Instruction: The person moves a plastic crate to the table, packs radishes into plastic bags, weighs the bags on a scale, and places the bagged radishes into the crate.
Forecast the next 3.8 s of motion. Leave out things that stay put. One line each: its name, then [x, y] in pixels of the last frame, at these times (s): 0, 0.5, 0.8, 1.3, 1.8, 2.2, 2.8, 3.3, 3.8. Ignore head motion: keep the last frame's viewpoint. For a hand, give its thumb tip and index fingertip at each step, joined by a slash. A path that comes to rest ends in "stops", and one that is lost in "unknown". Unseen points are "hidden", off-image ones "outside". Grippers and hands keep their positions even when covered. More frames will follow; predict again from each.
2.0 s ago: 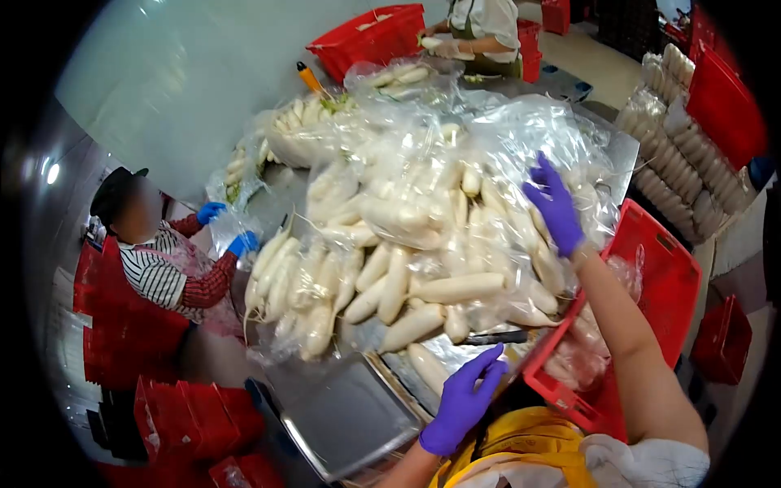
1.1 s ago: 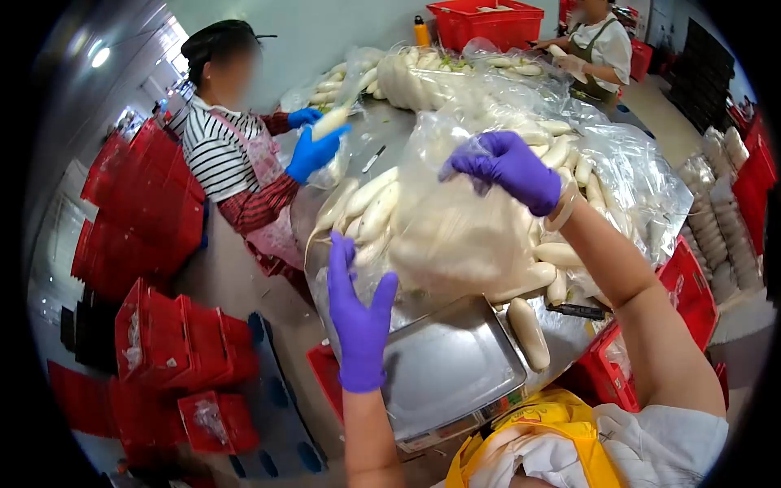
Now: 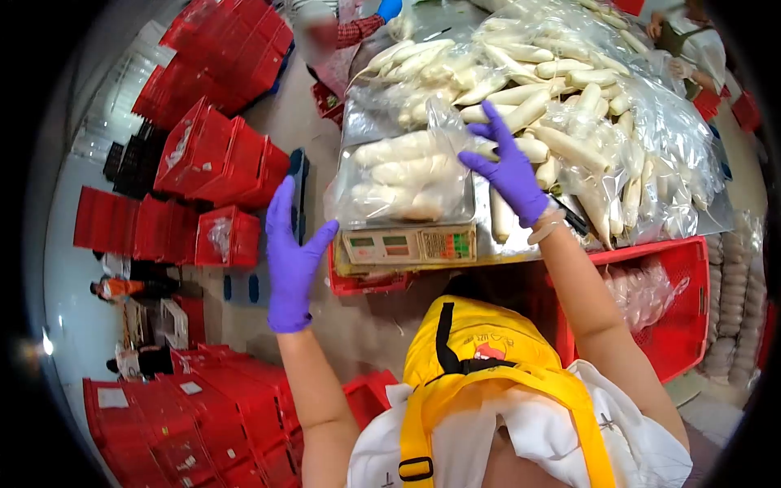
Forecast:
clear plastic bag of white radishes: [400, 174] [400, 174] [403, 179] [383, 175] [382, 171] [376, 166] [375, 152] [364, 143] [339, 161]
left hand: [329, 225]/[290, 183] [337, 254]/[299, 176] [361, 219]/[357, 174] [275, 206]/[287, 192] [267, 187]/[288, 175] [257, 166]/[294, 149] [256, 134]/[287, 121] [278, 149]/[300, 107] [321, 99]/[327, 79]
right hand: [462, 157]/[487, 105] [537, 158]/[534, 137] [444, 184]/[434, 151] [428, 227]/[435, 227] [433, 223]/[444, 221] [399, 212]/[412, 197] [412, 146]/[409, 133] [427, 144]/[415, 145] [322, 96]/[310, 61]

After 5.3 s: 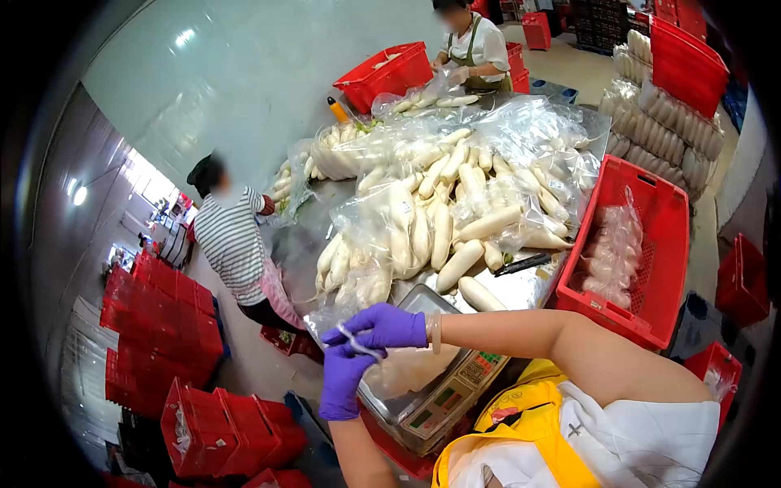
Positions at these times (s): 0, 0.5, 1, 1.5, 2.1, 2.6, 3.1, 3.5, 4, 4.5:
clear plastic bag of white radishes: [412, 366] [399, 362] [372, 385] [392, 374] [586, 254] [643, 268] [632, 309] hidden hidden hidden
clear plastic bag of white radishes: [409, 232] [409, 232] [409, 232] [409, 232] [409, 232] [409, 232] [409, 232] [409, 232] [403, 245] [345, 242]
left hand: [374, 349]/[367, 335] [358, 340]/[349, 319] [332, 454]/[327, 449] outside [480, 404]/[481, 403] [493, 414]/[493, 414] [448, 456]/[448, 456] [360, 332]/[341, 330] [378, 287]/[379, 284] [282, 254]/[272, 237]
right hand: [353, 346]/[336, 329] [430, 369]/[420, 358] [400, 384]/[368, 324] [404, 374]/[387, 354] [576, 216]/[570, 207] [650, 252]/[652, 254] [633, 289]/[637, 285] [440, 210]/[433, 191] [344, 209]/[348, 209] [342, 133]/[334, 143]

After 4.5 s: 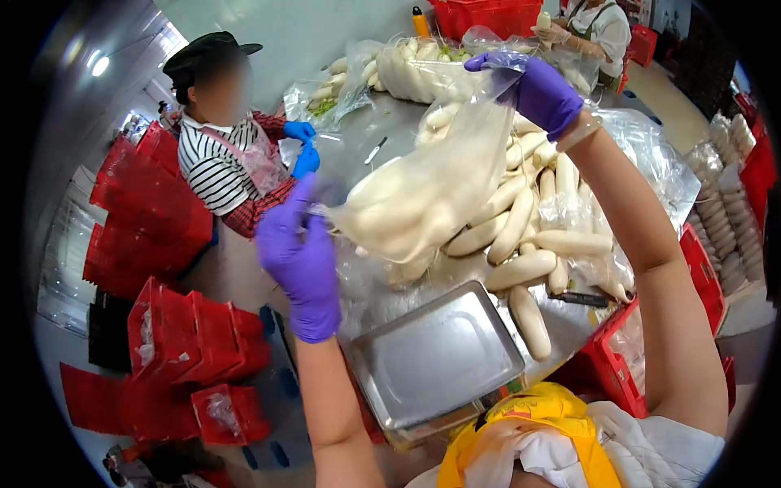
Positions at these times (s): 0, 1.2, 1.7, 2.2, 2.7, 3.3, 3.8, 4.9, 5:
clear plastic bag of white radishes: [412, 205] [471, 378] [408, 370] [423, 376] [436, 365] [426, 384] [428, 393] [410, 378] [409, 381]
left hand: [318, 214]/[309, 182] outside/[334, 459] [312, 485]/[306, 446] [332, 473]/[331, 432] [349, 481]/[345, 439] [345, 470]/[343, 435] [336, 471]/[339, 436] [333, 460]/[322, 427] [313, 462]/[301, 428]
right hand: [489, 54]/[467, 62] [440, 457]/[417, 447] [414, 369]/[405, 361] [445, 393]/[434, 387] [475, 374]/[464, 357] [464, 395]/[457, 375] [469, 408]/[447, 376] [424, 369]/[402, 348] [426, 368]/[408, 348]

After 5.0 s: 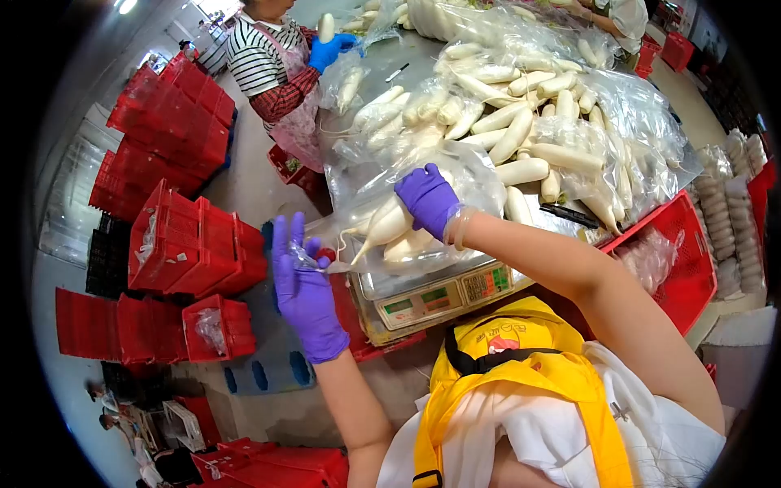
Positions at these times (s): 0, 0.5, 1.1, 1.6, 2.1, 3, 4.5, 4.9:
clear plastic bag of white radishes: [400, 223] [403, 223] [400, 221] [390, 228] [393, 239] [410, 224] [420, 238] [410, 247]
left hand: [290, 255]/[290, 222] [284, 228]/[311, 198] [296, 237]/[292, 200] [302, 267]/[265, 245] [282, 302]/[254, 286] [319, 217]/[343, 193] [358, 224]/[359, 200] [378, 222]/[375, 209]
right hand: [417, 221]/[404, 195] [416, 224]/[399, 192] [410, 214]/[395, 190] [419, 225]/[398, 195] [506, 195]/[530, 141] [435, 187]/[467, 125] [378, 178]/[344, 154] [374, 176]/[371, 168]

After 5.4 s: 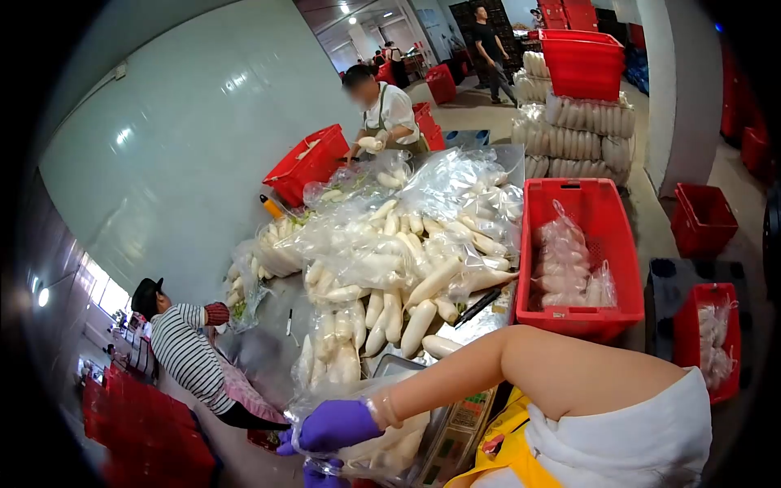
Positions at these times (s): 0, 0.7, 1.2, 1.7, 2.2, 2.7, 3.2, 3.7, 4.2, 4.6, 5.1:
clear plastic bag of white radishes: [381, 442] [386, 439] [394, 442] [393, 410] [439, 367] [579, 206] [595, 236] [589, 232] stops
clear plastic bag of white radishes: [370, 256] [370, 256] [370, 256] [370, 256] [370, 256] [370, 256] [370, 256] [370, 256] [370, 256] [371, 257] [355, 316]
left hand: [346, 453]/[332, 441] [349, 470]/[340, 465] [335, 459]/[321, 443] [333, 458]/[323, 450] [411, 284]/[400, 247] [468, 285]/[457, 281] [486, 291]/[478, 293] [446, 347]/[441, 342] [323, 292]/[285, 289] [326, 232]/[329, 233] [268, 319]/[272, 319]
right hand: [314, 454]/[294, 456] [391, 428]/[393, 417] [354, 443]/[343, 443] [392, 441]/[390, 437] [426, 358]/[414, 341] [579, 208]/[574, 216] [599, 216]/[600, 220] [533, 210]/[531, 193] [353, 277]/[339, 262] [382, 243]/[378, 245] [345, 231]/[343, 237]

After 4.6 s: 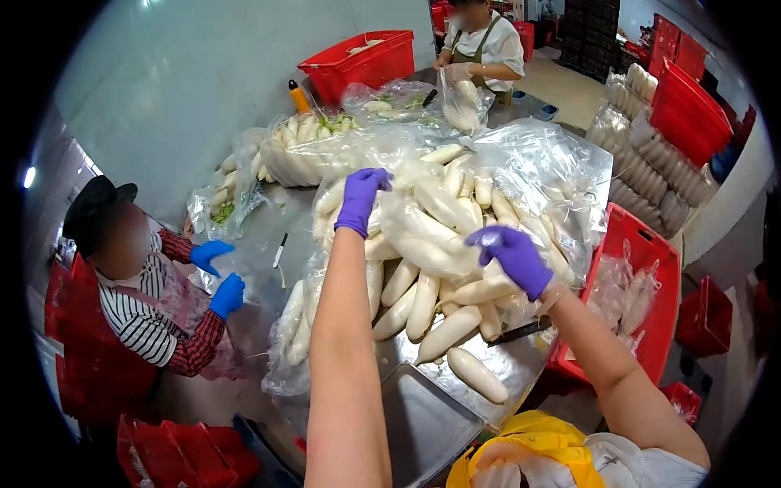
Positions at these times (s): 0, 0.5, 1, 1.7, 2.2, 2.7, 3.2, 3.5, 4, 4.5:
clear plastic bag of white radishes: [427, 226] [415, 365] outside outside outside outside outside outside outside outside
left hand: [380, 172]/[382, 173] [269, 373]/[276, 370] outside outside outside outside outside outside outside outside
right hand: [481, 246]/[472, 244] [463, 234]/[457, 246] [496, 431]/[464, 437] [408, 457]/[410, 451] outside/[371, 478] [451, 459]/[431, 450] [443, 462]/[425, 455] [414, 451]/[397, 448] [393, 469]/[373, 460] [397, 478]/[396, 476]

